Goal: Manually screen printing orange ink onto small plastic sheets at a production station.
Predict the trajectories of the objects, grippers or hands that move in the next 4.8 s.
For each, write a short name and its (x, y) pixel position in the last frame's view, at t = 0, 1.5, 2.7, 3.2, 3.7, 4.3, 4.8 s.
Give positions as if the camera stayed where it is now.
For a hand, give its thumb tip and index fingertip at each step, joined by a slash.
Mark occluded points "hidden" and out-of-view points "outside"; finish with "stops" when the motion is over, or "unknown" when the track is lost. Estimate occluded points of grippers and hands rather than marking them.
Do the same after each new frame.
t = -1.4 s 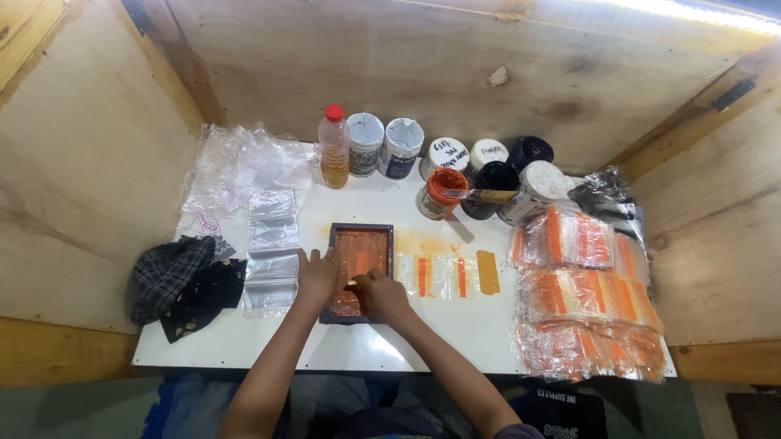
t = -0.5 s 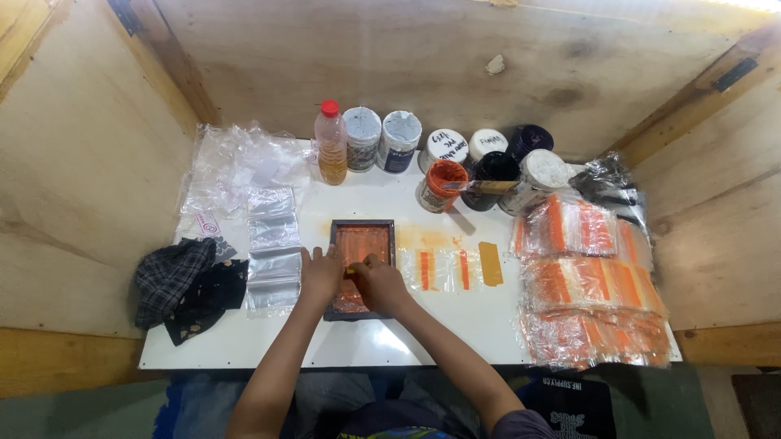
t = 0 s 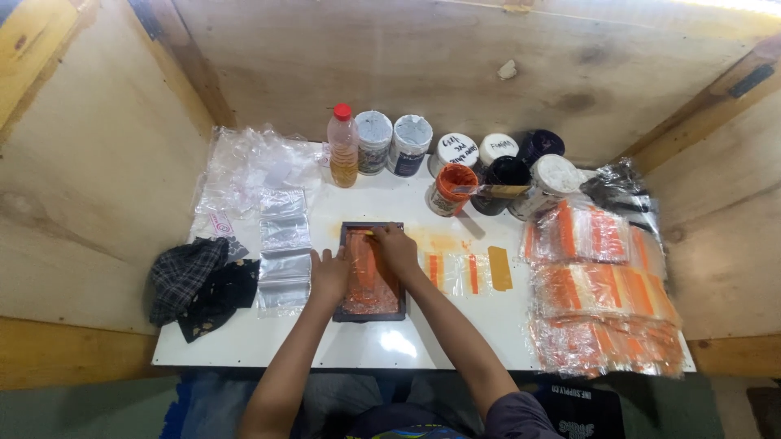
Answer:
small yellow squeegee: (366, 233) (364, 270) (377, 293) (370, 231) (364, 287) (365, 231) (358, 281)
right hand: (371, 240)/(372, 232) (363, 280)/(363, 271) (381, 300)/(378, 289) (370, 235)/(372, 229) (370, 295)/(365, 283) (368, 237)/(361, 230) (359, 292)/(356, 281)

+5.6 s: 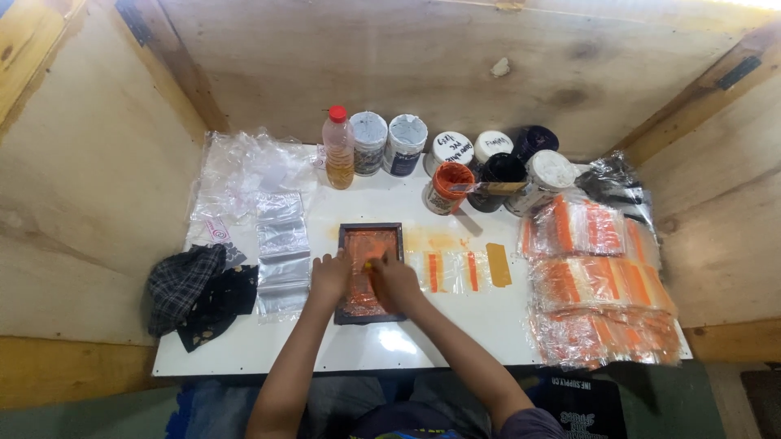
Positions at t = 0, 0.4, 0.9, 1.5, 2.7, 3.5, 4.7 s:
small yellow squeegee: (369, 267) (371, 294) (374, 233) (320, 238) stops
clear plastic sheet with orange stripes: (426, 272) (426, 272) (426, 272) (426, 272) (440, 277) stops
left hand: (337, 298)/(346, 263) (344, 282)/(343, 265) (341, 279)/(337, 259) (347, 275)/(345, 261) (348, 274)/(346, 266) (346, 275)/(345, 267) (341, 275)/(335, 266)
right hand: (371, 276)/(367, 265) (375, 300)/(371, 292) (377, 234)/(372, 227) (399, 238)/(396, 225) (491, 266)/(487, 251) (486, 264)/(488, 252) (488, 264)/(494, 251)

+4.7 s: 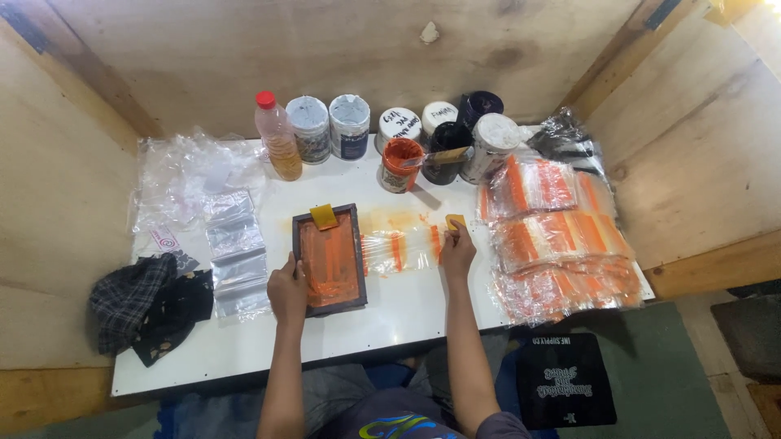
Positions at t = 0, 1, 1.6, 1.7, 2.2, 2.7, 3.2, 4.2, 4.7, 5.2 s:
dark-framed printing screen with orange ink: (328, 260) (283, 277) stops
clear plastic sheet with orange stripes: (386, 251) (388, 252) (389, 251) (388, 252) (417, 231) (547, 226) (570, 227) (562, 242) stops
left hand: (299, 265)/(292, 257) (255, 274)/(246, 266) (319, 243)/(325, 246) (319, 243)/(325, 246) (351, 229)/(348, 226) (461, 229)/(464, 215) (505, 224)/(500, 218) (397, 250)/(390, 244) (409, 280)/(403, 268) (426, 350)/(438, 301)
right hand: (448, 234)/(451, 221) (454, 234)/(459, 221) (454, 234)/(457, 222) (453, 234)/(457, 222) (484, 231)/(492, 218) (620, 206)/(639, 190) (641, 208)/(657, 195) (455, 215)/(460, 200) (437, 229)/(437, 216) (443, 233)/(442, 220)

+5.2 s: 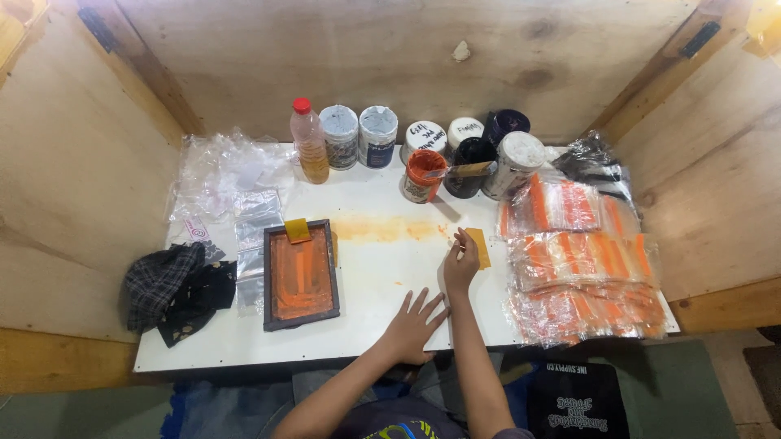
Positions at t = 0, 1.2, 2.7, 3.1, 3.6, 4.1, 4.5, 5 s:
dark-framed printing screen with orange ink: (300, 273) (300, 273) (303, 274) (318, 270) (405, 266) (470, 259) (481, 255) (481, 255)
left hand: (434, 357)/(449, 309) (430, 335)/(449, 319) (271, 277)/(264, 272) (286, 271)/(278, 267) (377, 260)/(373, 255) (449, 258)/(438, 250) (428, 249)/(422, 239) (261, 264)/(225, 260)
right hand: (460, 242)/(460, 229) (461, 245)/(462, 232) (454, 244)/(451, 234) (455, 244)/(453, 233) (480, 243)/(481, 231) (497, 250)/(498, 236) (448, 247)/(445, 234) (416, 252)/(412, 241)

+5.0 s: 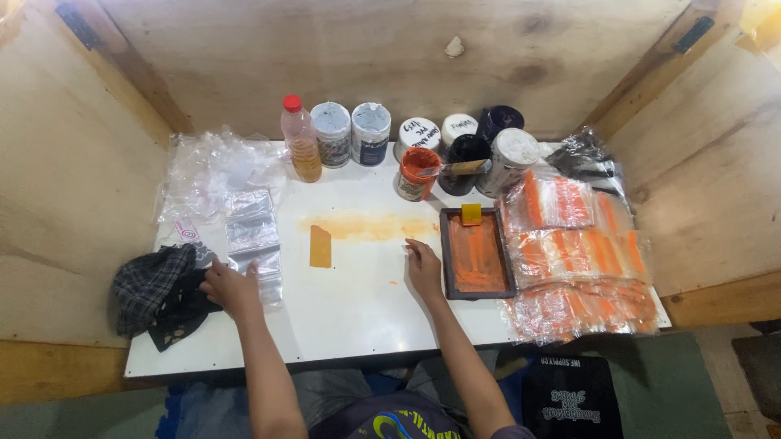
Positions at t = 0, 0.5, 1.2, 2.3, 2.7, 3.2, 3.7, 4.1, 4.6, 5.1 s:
blank clear plastic sheet: (254, 248) (253, 250) (252, 251) (367, 269) (348, 268) (353, 281) (355, 279) (350, 276) (371, 285) (368, 263)
left hand: (253, 265)/(216, 261) (232, 273)/(227, 268) (221, 259)/(224, 254) (340, 250)/(340, 246) (280, 232)/(284, 228) (223, 201)/(227, 202) (289, 257)/(265, 239) (288, 261)/(282, 260) (321, 264)/(317, 256) (307, 261)/(308, 260)
right hand: (411, 250)/(407, 239) (413, 250)/(409, 240) (413, 250)/(410, 240) (391, 274)/(390, 246) (390, 279)/(386, 256) (390, 285)/(385, 261) (396, 279)/(391, 256) (399, 282)/(393, 256) (411, 295)/(406, 260) (430, 245)/(436, 224)

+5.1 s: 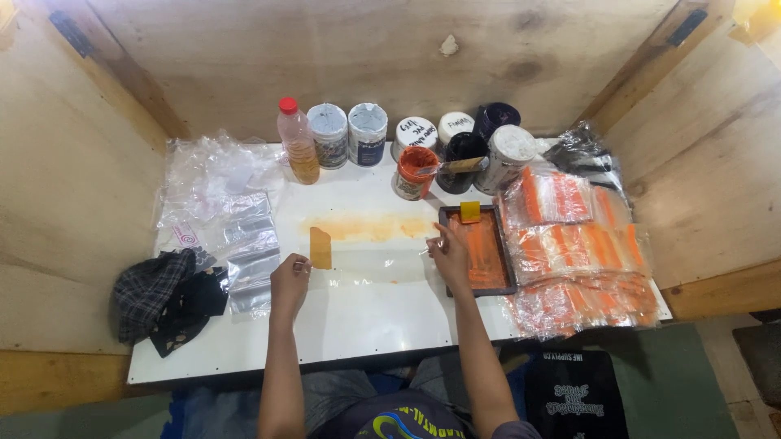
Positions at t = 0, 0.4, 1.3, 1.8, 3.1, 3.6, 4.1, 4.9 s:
dark-framed printing screen with orange ink: (476, 250) (476, 250) (476, 250) (476, 250) (476, 250) (478, 250) (477, 250) (453, 258)
left hand: (308, 264)/(309, 263) (305, 266)/(303, 265) (307, 267)/(305, 267) (306, 267)/(300, 260) (347, 261)/(343, 250) (448, 255)/(442, 245) (453, 251)/(441, 241) (432, 258)/(420, 243)
right hand: (430, 245)/(436, 224) (426, 240)/(426, 219) (434, 249)/(432, 226) (435, 253)/(431, 225) (442, 242)/(444, 226) (467, 257)/(462, 243) (471, 270)/(461, 258) (499, 264)/(497, 252)

